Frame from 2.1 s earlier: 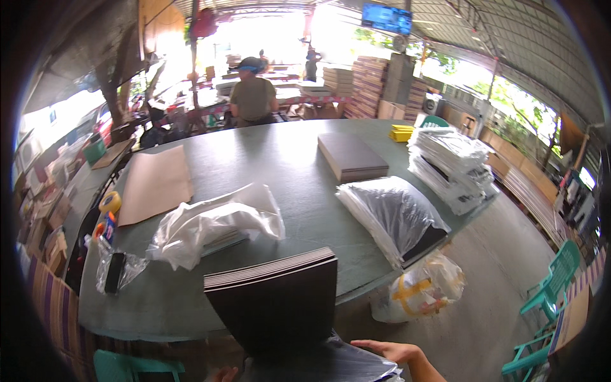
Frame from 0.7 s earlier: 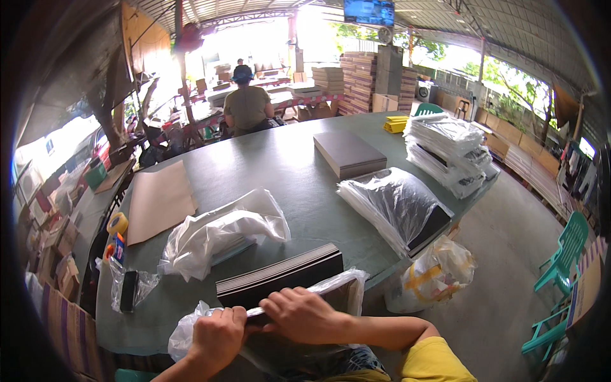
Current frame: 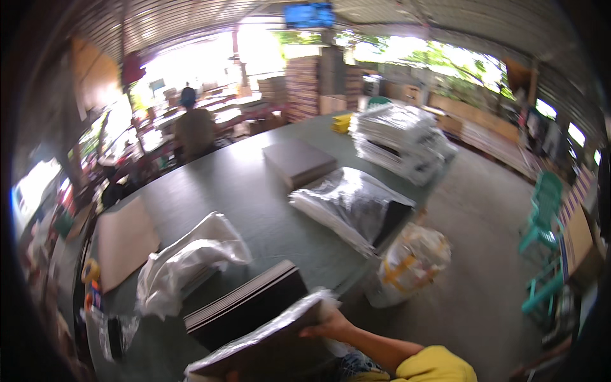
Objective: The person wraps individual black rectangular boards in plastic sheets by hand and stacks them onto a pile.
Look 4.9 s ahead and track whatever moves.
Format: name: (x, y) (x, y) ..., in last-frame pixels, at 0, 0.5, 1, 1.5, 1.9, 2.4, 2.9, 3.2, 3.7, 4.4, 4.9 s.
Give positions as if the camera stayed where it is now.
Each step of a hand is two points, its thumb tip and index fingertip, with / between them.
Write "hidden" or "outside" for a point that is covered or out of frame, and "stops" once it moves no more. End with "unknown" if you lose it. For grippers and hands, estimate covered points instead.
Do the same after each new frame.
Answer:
bundle of plastic-wrapped black boards: (269, 349) (289, 354) (353, 376) outside stops
clear plastic bag: hidden hidden hidden hidden outside (271, 348) (243, 348) (237, 357) (228, 365) (225, 380) (222, 378)
left hand: (237, 367)/(222, 361) (231, 358)/(224, 354) (236, 358)/(231, 352) outside outside (275, 357)/(254, 337) (210, 339)/(217, 343) (218, 352)/(220, 355) (226, 355)/(212, 349) (212, 374)/(213, 378) (188, 368)/(191, 375)
right hand: (303, 336)/(299, 313) (323, 361)/(313, 346) (341, 363)/(335, 355) (337, 356)/(316, 356) (327, 378)/(324, 377) (275, 361)/(268, 354) (300, 365)/(288, 355) (296, 329)/(290, 326) (294, 344)/(297, 344) (276, 345)/(282, 349) (279, 328)/(279, 334)

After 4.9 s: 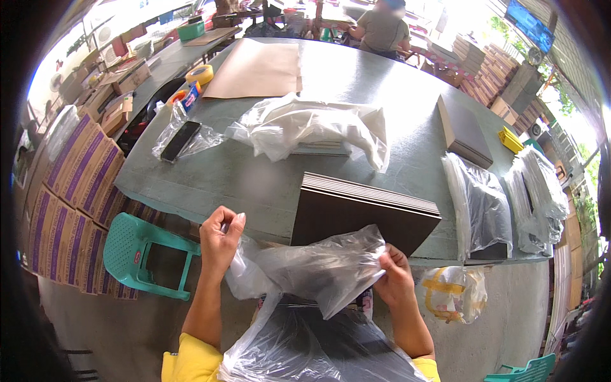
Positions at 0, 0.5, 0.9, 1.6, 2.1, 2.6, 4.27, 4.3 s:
clear plastic bag: (315, 269) (310, 238) (372, 251) (342, 277) (381, 272) (334, 278) (355, 233) (353, 233)
black board with white back: (361, 224) (361, 224) (361, 224) (361, 224) (361, 224) (361, 224) (355, 256) (354, 258)
left hand: (249, 222)/(245, 231) (263, 215)/(260, 219) (369, 285)/(367, 279) (358, 251)/(354, 260) (333, 311)/(327, 305) (286, 282)/(288, 276) (276, 216)/(284, 187) (281, 215)/(291, 185)
right hand: (380, 253)/(373, 257) (377, 254)/(371, 264) (383, 270)/(386, 242) (370, 274)/(366, 255) (357, 282)/(351, 259) (358, 283)/(352, 256) (446, 238)/(442, 214) (445, 240)/(441, 215)

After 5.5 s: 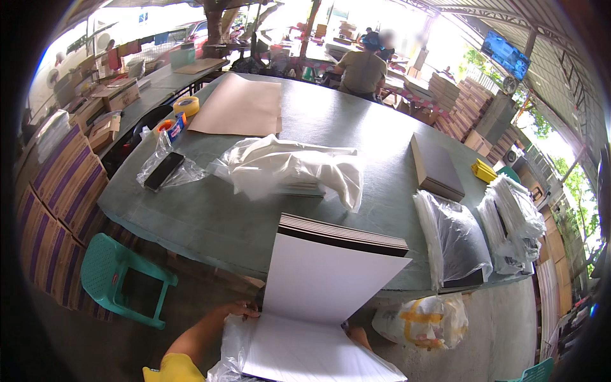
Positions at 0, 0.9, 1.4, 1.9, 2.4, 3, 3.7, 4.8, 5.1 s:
clear plastic bag: (307, 353) (307, 352) (303, 357) (299, 366) stops
black board with white back: (307, 353) (307, 352) (303, 357) (299, 366) stops
clear plastic bag: (234, 339) (230, 312) (236, 351) (313, 292) (298, 296) (291, 307) (287, 321) (281, 324) (296, 327)
left hand: (255, 319)/(255, 316) (217, 274)/(217, 275) (281, 330)/(286, 327) (312, 293)/(308, 273) (289, 286)/(286, 286) (278, 274)/(270, 265) (268, 275)/(259, 280) (279, 293)/(276, 299) (308, 314)/(297, 313)
right hand: (343, 334)/(344, 331) (401, 322)/(392, 316) (316, 345)/(309, 336) (323, 298)/(321, 277) (346, 301)/(328, 279) (333, 314)/(330, 317) (327, 305)/(323, 307) (308, 309)/(304, 313) (312, 306)/(310, 312)

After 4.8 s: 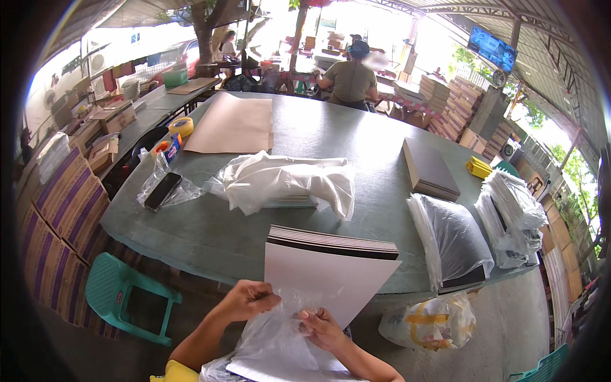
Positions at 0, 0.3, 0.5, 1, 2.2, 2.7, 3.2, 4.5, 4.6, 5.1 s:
clear plastic bag: (277, 329) (293, 332) (289, 318) (341, 307) (347, 319) (357, 312) (345, 309) (326, 273) (334, 275) (321, 350)
black board with white back: (325, 282) (325, 282) (325, 282) (325, 282) (325, 282) (325, 282) (325, 282) (311, 295) (312, 294) (322, 350)
left hand: (275, 301)/(273, 307) (304, 320)/(294, 320) (270, 290)/(266, 296) (322, 338)/(321, 326) (296, 331)/(295, 326) (300, 331)/(303, 325) (274, 319)/(275, 316) (257, 264)/(264, 248) (258, 272)/(264, 257) (253, 316)/(258, 317)
right hand: (304, 316)/(300, 320) (309, 313)/(307, 319) (334, 308)/(325, 318) (373, 296)/(371, 285) (381, 338)/(374, 335) (392, 332)/(395, 329) (386, 332)/(386, 330) (411, 281)/(408, 272) (412, 292)/(410, 281) (354, 331)/(350, 330)

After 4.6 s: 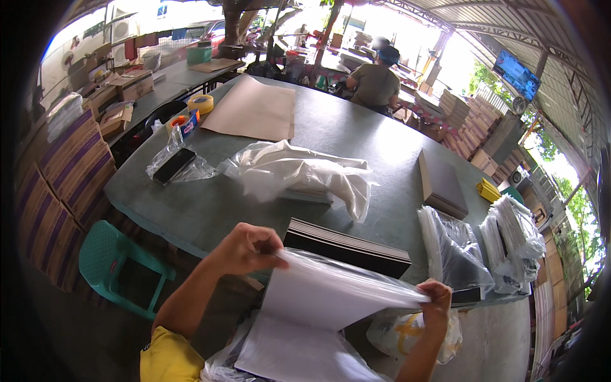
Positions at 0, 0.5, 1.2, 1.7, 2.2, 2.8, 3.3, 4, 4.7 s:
clear plastic bag: (351, 277) (316, 348) (301, 351) (293, 355) (313, 365) stops
black board with white back: (325, 293) (315, 348) (300, 350) (292, 355) (289, 352) (294, 339) (295, 344) (316, 362) (316, 362)
clear plastic bag: hidden hidden hidden hidden hidden (318, 170) (314, 145) (268, 305) (333, 306)
left hand: (273, 263)/(282, 249) (252, 306)/(256, 308) (251, 300)/(253, 295) (261, 334)/(266, 334) (297, 185)/(294, 173) (318, 164)/(314, 162) (284, 134)/(288, 140) (297, 337)/(301, 330) (339, 310)/(337, 299)
right hand: (417, 303)/(418, 292) (348, 334)/(344, 332) (351, 332)/(352, 330) (314, 353)/(305, 348) (308, 330)/(304, 330) (309, 332)/(303, 330) (309, 330)/(303, 329) (328, 324)/(322, 311) (357, 308)/(355, 304)

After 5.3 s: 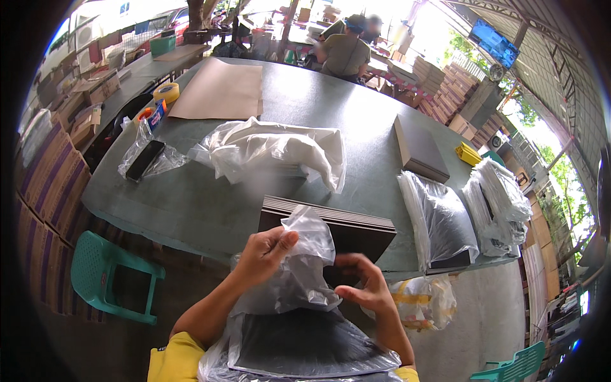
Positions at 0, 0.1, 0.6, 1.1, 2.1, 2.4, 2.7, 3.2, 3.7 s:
clear plastic bag: (294, 265) (295, 267) (304, 276) (300, 280) (304, 275) (282, 271) (255, 278) (278, 279) (283, 295)
left hand: (293, 236)/(287, 252) (295, 243)/(293, 259) (294, 245)/(294, 251) (293, 234)/(285, 233) (302, 282)/(307, 271) (228, 259)/(229, 263) (148, 258)/(148, 259) (274, 291)/(275, 285) (309, 274)/(300, 273)
right hand: (334, 293)/(337, 263) (328, 289)/(336, 251) (359, 281)/(340, 277) (339, 285)/(338, 287) (344, 269)/(338, 276) (356, 263)/(352, 271) (358, 268)/(356, 273) (318, 279)/(315, 284) (323, 272)/(320, 281)

